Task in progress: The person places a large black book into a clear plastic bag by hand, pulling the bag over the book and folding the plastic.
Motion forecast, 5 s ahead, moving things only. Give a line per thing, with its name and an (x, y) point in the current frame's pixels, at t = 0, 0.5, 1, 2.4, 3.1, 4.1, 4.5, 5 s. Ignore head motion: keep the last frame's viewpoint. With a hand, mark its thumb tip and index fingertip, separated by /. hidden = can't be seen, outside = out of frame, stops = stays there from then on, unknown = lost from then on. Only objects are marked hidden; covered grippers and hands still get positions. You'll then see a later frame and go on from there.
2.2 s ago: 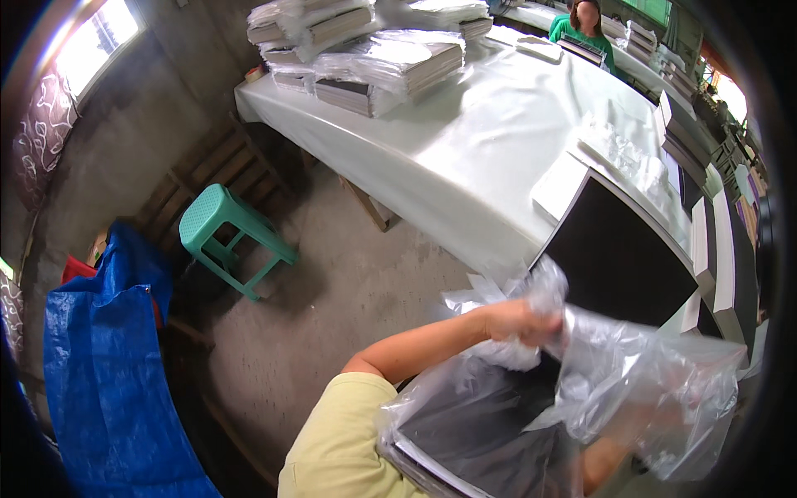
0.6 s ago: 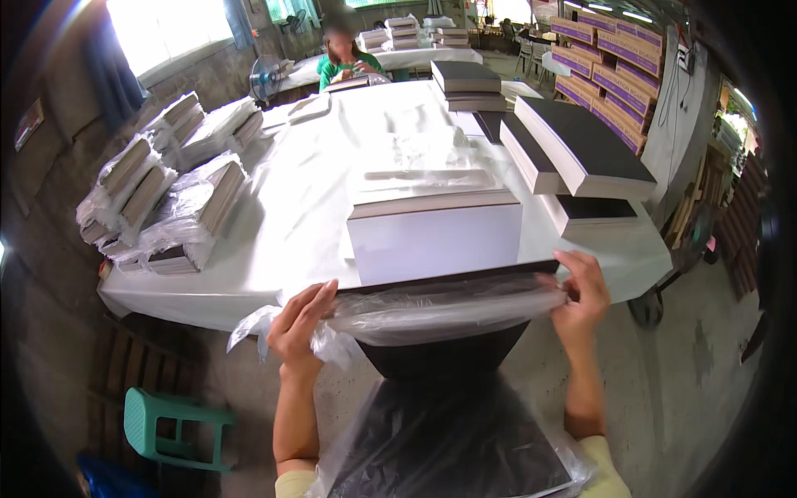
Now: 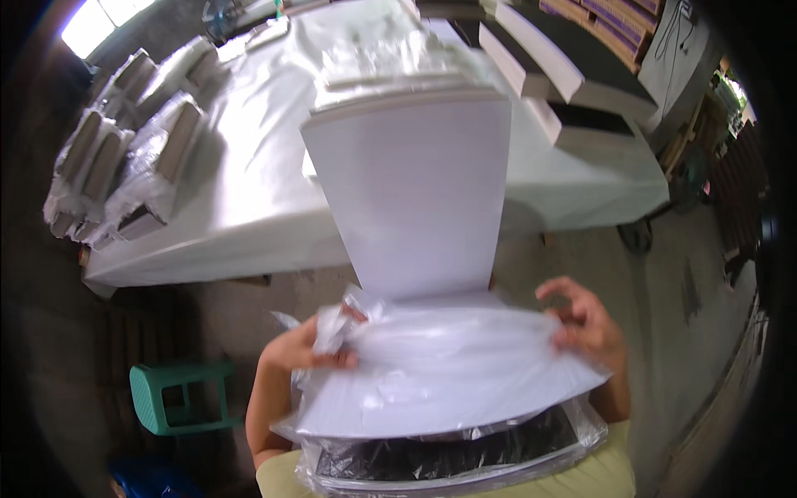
large open book with black and white pages: (430, 293) (429, 298) (447, 263) stops
bunch of clear plastic bags: (326, 326) (343, 297) (269, 287) (310, 225) (380, 208) (369, 279) (273, 257) (264, 229)
clear plastic bag: (448, 367) (446, 389) (460, 372) stops
clear plastic bag: hidden hidden hidden (419, 253) (431, 250) (497, 234) (436, 240) (403, 252)
left hand: (354, 364)/(361, 325) (361, 296)/(364, 296) (266, 265)/(269, 251) (311, 215)/(317, 190) (423, 204)/(416, 207) (331, 250)/(354, 231) (264, 252)/(285, 225) (247, 228)/(280, 216)
right hand: (554, 341)/(542, 297) (490, 283)/(492, 276) (519, 257)/(521, 244) (460, 177)/(463, 161) (455, 173)/(461, 182) (605, 243)/(577, 223) (573, 230)/(538, 189) (511, 259)/(491, 199)

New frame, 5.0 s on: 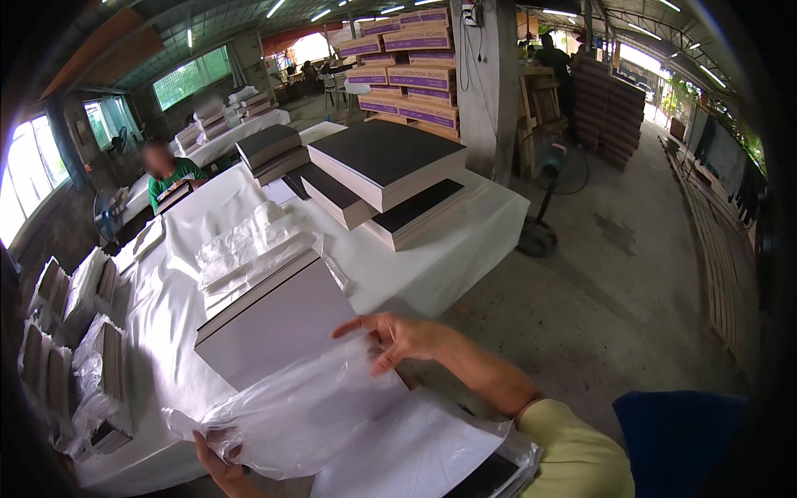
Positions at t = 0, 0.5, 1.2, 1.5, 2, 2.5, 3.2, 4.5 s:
bunch of clear plastic bags: (205, 430) (220, 379) (219, 464) (275, 454) hidden hidden (245, 440) (311, 410)
clear plastic bag: (305, 411) (290, 352) (347, 432) (389, 450) (414, 459) (422, 451) (412, 462) (412, 462)
left hand: (192, 432)/(212, 416) (212, 379)/(192, 346) (237, 476)/(231, 447) (298, 470)/(296, 449) (323, 453)/(317, 444) (321, 445)/(315, 438) (222, 421)/(234, 384) (223, 396)/(235, 406)
right hand: (376, 379)/(340, 344) (358, 296)/(328, 258) (436, 405)/(400, 380) (417, 391)/(400, 371) (410, 392)/(408, 384) (407, 392)/(398, 368) (340, 418)/(309, 376) (416, 276)/(413, 265)

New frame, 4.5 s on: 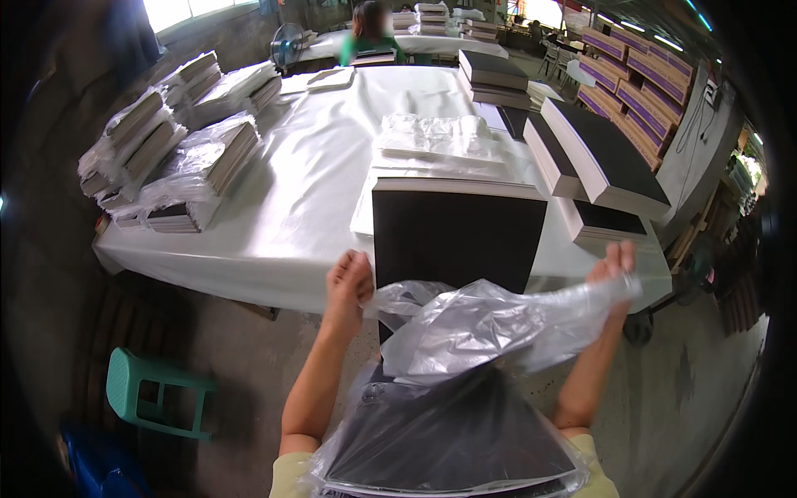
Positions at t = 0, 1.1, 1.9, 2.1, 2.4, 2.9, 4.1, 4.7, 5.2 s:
bunch of clear plastic bags: (455, 324) (450, 302) (395, 305) (432, 300) (426, 304) (414, 296) (310, 282) (339, 308) (374, 317)
clear plastic bag: hidden hidden hidden hidden hidden (462, 322) (404, 311) (450, 299) (454, 303)
left hand: (360, 253)/(362, 270) (465, 282)/(461, 273) (365, 263)/(349, 248) (470, 305)/(469, 258) (459, 294)/(445, 278) (414, 267)/(422, 281) (297, 288)/(323, 272) (326, 281)/(354, 275) (370, 303)/(363, 254)
right hand: (621, 276)/(621, 267) (484, 259)/(486, 239) (510, 253)/(519, 249) (471, 277)/(477, 266) (479, 276)/(486, 277) (472, 339)/(463, 313) (478, 341)/(464, 317) (572, 328)/(536, 257) (533, 312)/(534, 267)

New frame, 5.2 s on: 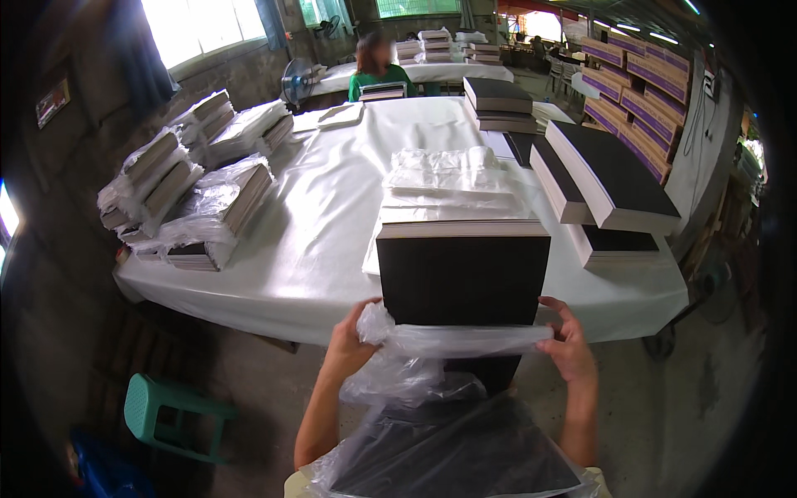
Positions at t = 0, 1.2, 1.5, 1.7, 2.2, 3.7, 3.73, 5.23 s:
bunch of clear plastic bags: (386, 355) (327, 368) (329, 364) (385, 383) (379, 371) (384, 369) (384, 369) (374, 302)
clear plastic bag: (463, 340) (459, 341) (463, 405) (454, 427) (468, 425) (455, 444) (455, 442) (471, 456)
left hand: (382, 341)/(375, 295) (349, 327)/(343, 320) (359, 400)/(364, 380) (400, 408)/(406, 390) (395, 382)/(396, 378) (391, 373)/(391, 371) (391, 374)/(391, 371) (246, 253)/(313, 220)
right hand: (541, 346)/(543, 301) (573, 311)/(580, 298) (587, 407)/(589, 349) (557, 407)/(557, 371) (510, 392)/(512, 384) (503, 391)/(507, 370) (502, 390)/(506, 367) (476, 338)/(489, 291)

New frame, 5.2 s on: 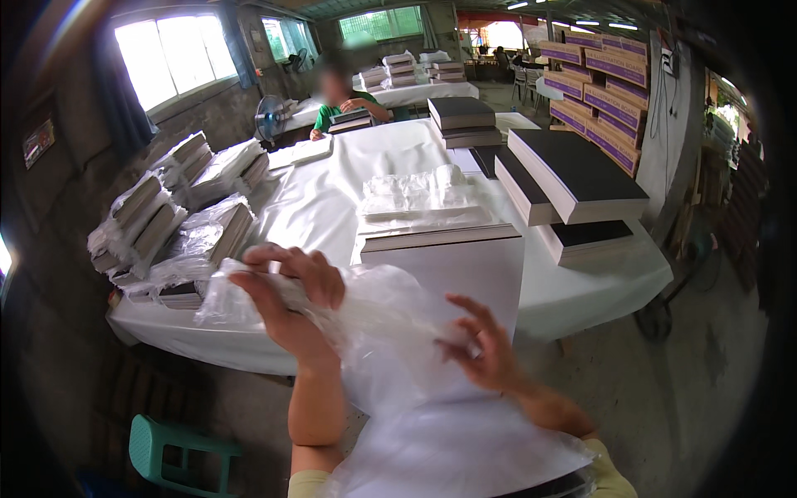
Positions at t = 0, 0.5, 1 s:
bunch of clear plastic bags: (342, 317) (398, 309) (427, 328)
left hand: (227, 283)/(280, 250) (387, 285)/(373, 272) (455, 331)/(443, 305)
right hand: (448, 344)/(453, 298) (532, 287)/(532, 283) (443, 324)/(444, 286)

